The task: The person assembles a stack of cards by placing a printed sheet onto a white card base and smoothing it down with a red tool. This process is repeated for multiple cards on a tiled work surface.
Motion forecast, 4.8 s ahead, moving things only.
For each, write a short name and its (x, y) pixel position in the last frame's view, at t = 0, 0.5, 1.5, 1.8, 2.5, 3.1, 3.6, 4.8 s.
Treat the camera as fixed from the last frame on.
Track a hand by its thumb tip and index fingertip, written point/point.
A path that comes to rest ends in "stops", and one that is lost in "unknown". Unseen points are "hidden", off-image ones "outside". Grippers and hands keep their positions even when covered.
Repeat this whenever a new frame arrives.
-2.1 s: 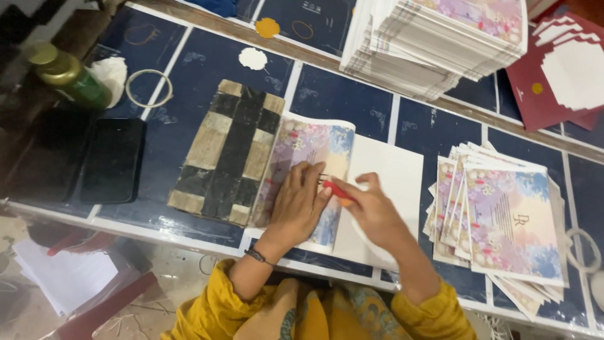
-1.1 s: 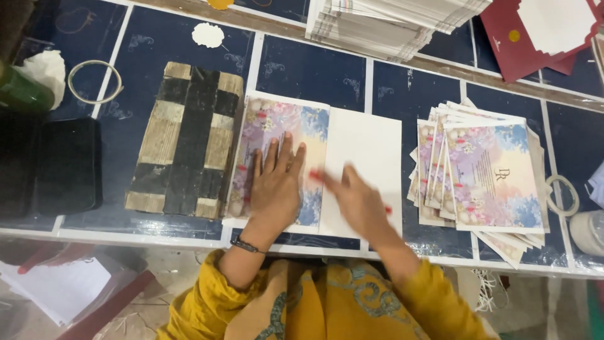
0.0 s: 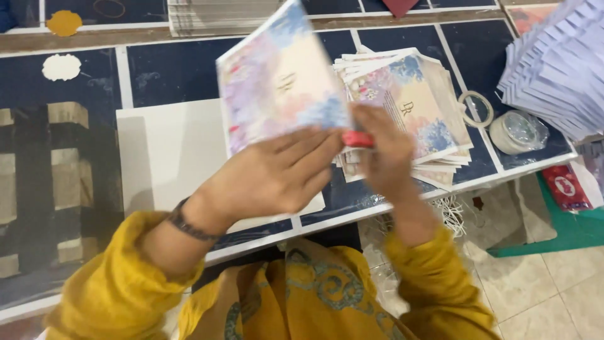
red creasing tool: (361, 140) (518, 119) (271, 163) (205, 170) (202, 171) (250, 180) (249, 192) (408, 150)
floral printed card: (281, 90) (450, 88) (398, 105) stops
floral printed card: (179, 156) (179, 156) (186, 159) (135, 172) (134, 173) (151, 169) (156, 176) (334, 108)
left hand: (334, 165)/(331, 158) (325, 159)/(300, 149) (200, 172)/(200, 146) (163, 185)/(156, 157) (187, 178)/(163, 145) (203, 180)/(197, 147) (198, 178)/(194, 152) (405, 145)/(395, 145)
right hand: (357, 138)/(357, 109) (506, 117)/(507, 106) (261, 170)/(254, 143) (191, 179)/(190, 146) (201, 186)/(190, 156) (226, 179)/(242, 184) (240, 191)/(209, 182) (373, 154)/(405, 120)

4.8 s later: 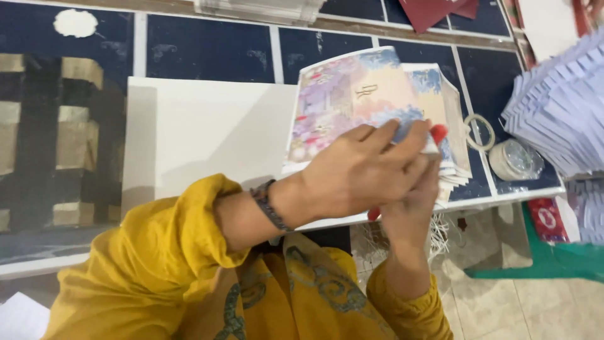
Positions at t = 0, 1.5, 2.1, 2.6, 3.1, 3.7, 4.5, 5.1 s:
red creasing tool: (420, 161) (279, 154) (204, 159) (212, 152) (254, 164) (267, 217) (278, 167) (453, 174)
floral printed card: (357, 109) (407, 120) (407, 120) (407, 120) (407, 120) (407, 120) (407, 120) hidden
floral printed card: (208, 137) (226, 134) (158, 140) (166, 146) (179, 145) (185, 150) (217, 108) (420, 104)
left hand: (422, 155)/(412, 153) (221, 152)/(229, 125) (168, 165)/(165, 126) (196, 155)/(181, 122) (205, 158)/(206, 129) (213, 175)/(209, 137) (263, 165)/(263, 161) (396, 147)/(398, 151)
right hand: (384, 160)/(422, 132) (264, 164)/(266, 135) (178, 169)/(173, 135) (214, 165)/(202, 130) (251, 169)/(223, 157) (255, 216)/(242, 207) (248, 186)/(283, 141) (468, 155)/(458, 153)

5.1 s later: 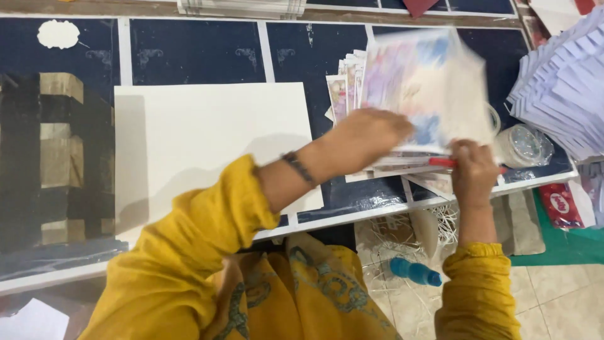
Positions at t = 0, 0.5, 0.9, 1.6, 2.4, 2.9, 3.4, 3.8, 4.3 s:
red creasing tool: (453, 163) (468, 181) (408, 184) (193, 165) (190, 163) (236, 152) (247, 212) (229, 97) (274, 224)
floral printed card: (415, 93) (397, 106) stops
floral printed card: (208, 142) (208, 142) (208, 142) (155, 157) (151, 155) (152, 157) (150, 158) (165, 156) (144, 163)
left hand: (389, 142)/(391, 145) (316, 160)/(298, 143) (311, 161)/(300, 139) (153, 181)/(143, 153) (185, 164)/(159, 134) (210, 188)/(191, 137) (196, 169)/(195, 136) (191, 166)/(189, 136) (208, 236)/(208, 174)
right hand: (468, 143)/(457, 142) (460, 173)/(457, 154) (391, 179)/(389, 162) (176, 176)/(178, 139) (192, 182)/(181, 148) (241, 164)/(231, 143) (244, 211)/(221, 204) (217, 101)/(203, 87) (261, 242)/(253, 208)

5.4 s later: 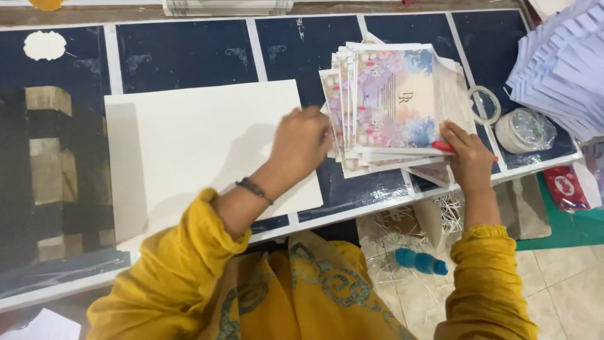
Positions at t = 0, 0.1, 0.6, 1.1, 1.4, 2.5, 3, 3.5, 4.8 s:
red creasing tool: (453, 149) (454, 151) (319, 201) (317, 190) (333, 181) (350, 177) (369, 180) (216, 160) (227, 214)
floral printed card: (208, 151) (208, 151) (208, 151) (208, 151) (208, 151) (208, 151) (208, 151) (143, 158) (142, 163)
left hand: (328, 135)/(328, 136) (316, 152)/(306, 143) (256, 75)/(248, 77) (260, 85)/(265, 72) (298, 120)/(307, 122) (309, 157)/(301, 155) (303, 158)/(295, 142) (149, 183)/(145, 150) (194, 169)/(183, 136)
right hand: (458, 145)/(444, 126) (456, 154)/(443, 127) (306, 219)/(324, 204) (301, 215)/(317, 176) (303, 197)/(318, 185) (330, 176)/(325, 163) (349, 174)/(343, 163) (202, 173)/(199, 137) (238, 212)/(197, 201)

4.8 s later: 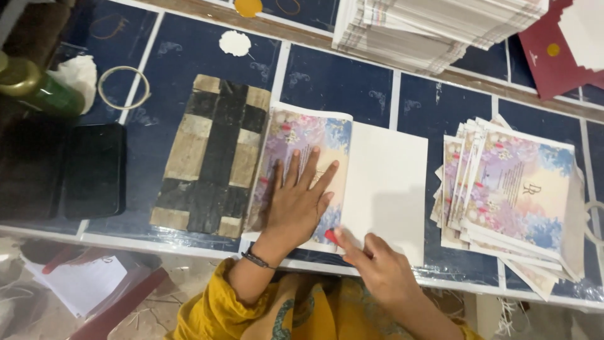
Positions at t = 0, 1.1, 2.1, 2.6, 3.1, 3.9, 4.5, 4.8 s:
red creasing tool: (357, 249) (386, 274) outside (598, 265) (370, 199) (331, 194) (376, 190) (371, 165)
floral printed card: (304, 178) (309, 179) outside (530, 195) stops
floral printed card: (387, 184) (387, 184) (387, 184) (387, 184) (343, 189) (300, 177) (307, 176) (309, 177)
left hand: (332, 194)/(336, 163) (320, 263)/(345, 208) (472, 201)/(484, 202) (427, 219)/(425, 202) (315, 192)/(326, 165) (314, 191)/(309, 157) (327, 196)/(334, 168) (325, 194)/(331, 166)
right hand: (359, 248)/(341, 229) (375, 284)/(374, 254) outside (567, 267)/(594, 233) (355, 206)/(361, 171) (316, 204)/(317, 169) (347, 178)/(364, 189) (357, 165)/(355, 155)

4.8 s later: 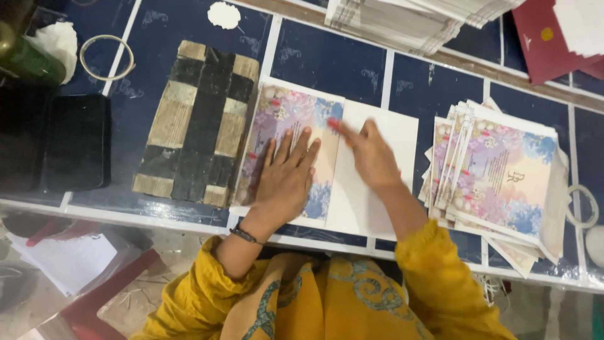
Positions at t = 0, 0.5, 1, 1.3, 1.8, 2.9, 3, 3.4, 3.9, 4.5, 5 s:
red creasing tool: (359, 144) (390, 232) (358, 209) (457, 212) outside (388, 191) (356, 178) (318, 173) (315, 167) (351, 231) (362, 122)
floral printed card: (294, 153) (300, 165) (328, 150) (453, 146) outside (498, 184) stops
floral printed card: (368, 189) (368, 189) (368, 189) (368, 189) (368, 189) (354, 162) (327, 156) (291, 154) (293, 150) (290, 159) (290, 155)
left hand: (312, 172)/(318, 145) (302, 242)/(322, 193) (332, 210)/(326, 204) (454, 224)/(452, 219) (533, 223)/(544, 235) (331, 171)/(341, 148) (298, 166)/(306, 144) (284, 176)/(288, 139) (295, 165)/(293, 134) (316, 171)/(321, 144) (312, 171)/(316, 143)
right hand: (345, 144)/(343, 135) (369, 242)/(376, 220) (333, 229)/(348, 195) (426, 214)/(471, 188) outside (369, 194)/(382, 166) (341, 184)/(354, 150) (293, 175)/(299, 142) (303, 174)/(303, 144) (355, 220)/(335, 197) (347, 117)/(339, 101)

